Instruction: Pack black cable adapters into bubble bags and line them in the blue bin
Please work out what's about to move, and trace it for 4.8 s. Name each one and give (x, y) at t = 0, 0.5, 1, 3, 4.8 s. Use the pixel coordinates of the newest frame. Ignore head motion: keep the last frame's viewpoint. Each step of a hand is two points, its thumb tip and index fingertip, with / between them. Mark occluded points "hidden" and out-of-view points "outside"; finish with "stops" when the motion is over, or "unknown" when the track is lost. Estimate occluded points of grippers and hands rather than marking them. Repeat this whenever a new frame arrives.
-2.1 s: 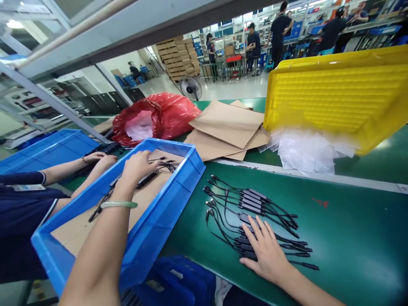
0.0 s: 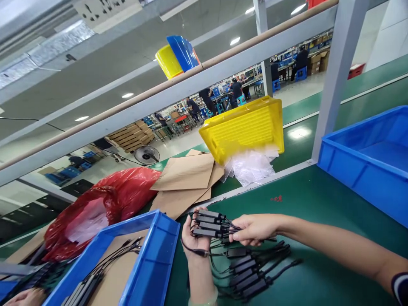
bunch of black cable adapters: (209, 224) (223, 198) (231, 208) (228, 224) (228, 224)
bunch of black cable adapters: (84, 289) (84, 289) (84, 289) (56, 247) (226, 197)
left hand: (190, 213)/(198, 212) (182, 188)/(188, 191) (204, 204)/(200, 202) (55, 246)/(64, 242) (185, 207)/(186, 206)
right hand: (231, 243)/(236, 241) (243, 202)/(244, 204) (236, 203)/(236, 196) (258, 219)/(252, 216) (241, 199)/(235, 193)

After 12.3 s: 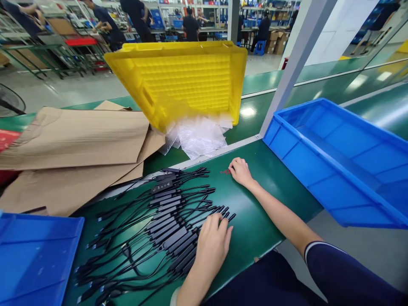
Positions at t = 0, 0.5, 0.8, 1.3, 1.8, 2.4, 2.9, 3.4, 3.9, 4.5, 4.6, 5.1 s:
left hand: (227, 226)/(226, 222) (230, 221)/(233, 222) (223, 213)/(221, 208) (222, 212)/(222, 205) (221, 213)/(220, 211) (234, 229)/(238, 225) (227, 224)/(229, 224) (221, 215)/(220, 213) (219, 213)/(218, 207) (223, 217)/(222, 220) (228, 223)/(228, 225) (224, 220)/(228, 216)
right hand: (230, 168)/(230, 169) (228, 182)/(228, 185) (223, 202)/(221, 204) (224, 205)/(221, 207) (225, 209)/(221, 212) (233, 181)/(231, 182) (231, 172)/(231, 173) (224, 189)/(225, 190) (219, 207)/(219, 207) (223, 199)/(222, 200) (227, 186)/(226, 187) (229, 175)/(229, 175)

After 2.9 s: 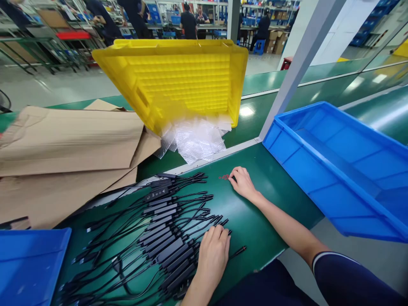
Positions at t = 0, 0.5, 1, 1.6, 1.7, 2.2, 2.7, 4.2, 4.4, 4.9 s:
black cable adapter: (184, 277) (178, 280) (176, 279) (176, 280) (176, 280) (182, 283) hidden hidden hidden hidden
black cable adapter: hidden hidden hidden hidden hidden (179, 276) (174, 279) (175, 280) (172, 281) hidden
left hand: (226, 235)/(228, 234) (219, 227)/(218, 224) (217, 224)/(217, 217) (222, 229)/(221, 231) (227, 235)/(227, 237) (223, 231)/(227, 226) (216, 225)/(216, 223) (223, 232)/(224, 233) (220, 233)/(223, 233) (217, 237)/(220, 236)
right hand: (230, 177)/(230, 179) (223, 197)/(223, 199) (218, 218)/(217, 217) (222, 209)/(221, 210) (226, 194)/(225, 195) (228, 180)/(228, 181) (219, 206)/(219, 209) (224, 201)/(219, 200) (230, 183)/(229, 183) (229, 176)/(228, 176)

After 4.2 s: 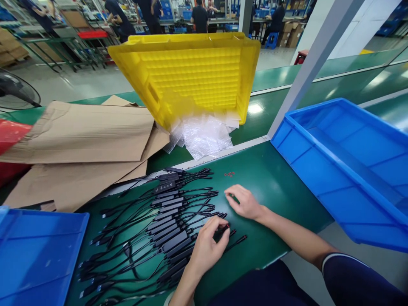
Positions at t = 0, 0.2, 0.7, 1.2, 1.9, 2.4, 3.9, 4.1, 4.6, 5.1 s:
left hand: (227, 228)/(228, 229) (224, 229)/(227, 228) (221, 232)/(224, 231) (221, 225)/(224, 221) (222, 224)/(223, 219) (220, 222)/(221, 216) (225, 226)/(228, 226) (223, 224)/(224, 225) (219, 221)/(219, 213) (218, 221)/(219, 213)
right hand: (229, 198)/(225, 197) (236, 180)/(234, 180) (235, 173)/(235, 173) (235, 172)/(235, 171) (224, 205)/(224, 206) (221, 216)/(222, 218) (237, 174)/(235, 176) (229, 189)/(229, 191) (221, 213)/(220, 213) (221, 215)/(218, 216)

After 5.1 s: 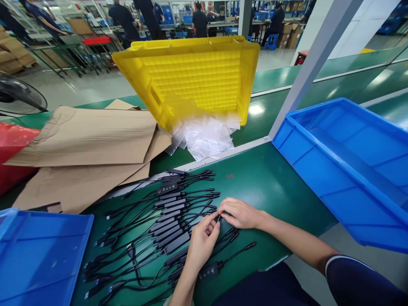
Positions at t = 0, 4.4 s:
black cable adapter: (180, 254) (179, 265)
left hand: (220, 222)/(221, 214) (225, 225)/(229, 222)
right hand: (223, 216)/(220, 217) outside/(153, 305)

